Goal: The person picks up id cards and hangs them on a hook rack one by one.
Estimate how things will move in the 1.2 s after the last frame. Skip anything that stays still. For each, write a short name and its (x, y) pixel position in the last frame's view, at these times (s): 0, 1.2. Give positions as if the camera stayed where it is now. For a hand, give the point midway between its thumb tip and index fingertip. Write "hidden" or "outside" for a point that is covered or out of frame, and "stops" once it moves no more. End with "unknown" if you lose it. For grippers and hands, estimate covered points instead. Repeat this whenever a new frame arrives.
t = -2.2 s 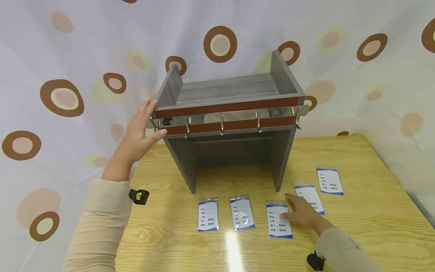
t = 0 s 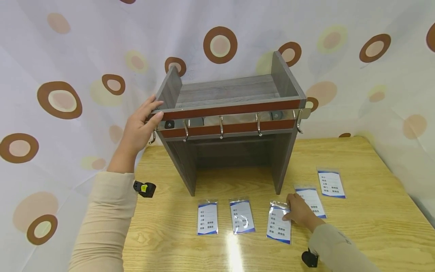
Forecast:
white and blue ID card in clear sleeve: (279, 223) (282, 214)
right hand: (286, 209) (289, 194)

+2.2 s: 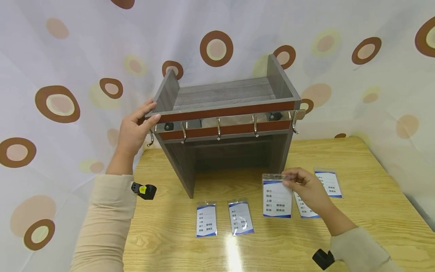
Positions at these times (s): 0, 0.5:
white and blue ID card in clear sleeve: (277, 196) (280, 185)
right hand: (286, 177) (290, 166)

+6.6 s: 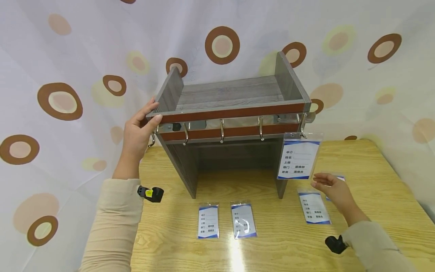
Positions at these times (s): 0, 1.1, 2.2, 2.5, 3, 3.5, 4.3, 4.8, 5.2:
right hand: (314, 177) (311, 186) (311, 193) (312, 195) (316, 191) (319, 186) (320, 185) (318, 188) (314, 192)

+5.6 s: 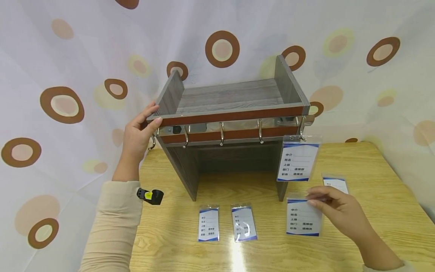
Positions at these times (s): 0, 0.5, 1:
white and blue ID card in clear sleeve: (304, 215) (288, 204) (276, 190)
right hand: (310, 195) (295, 185) (285, 172)

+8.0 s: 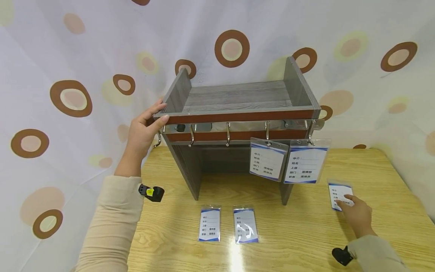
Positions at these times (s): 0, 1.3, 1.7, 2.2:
right hand: (341, 195) (341, 196) (345, 200) (349, 206)

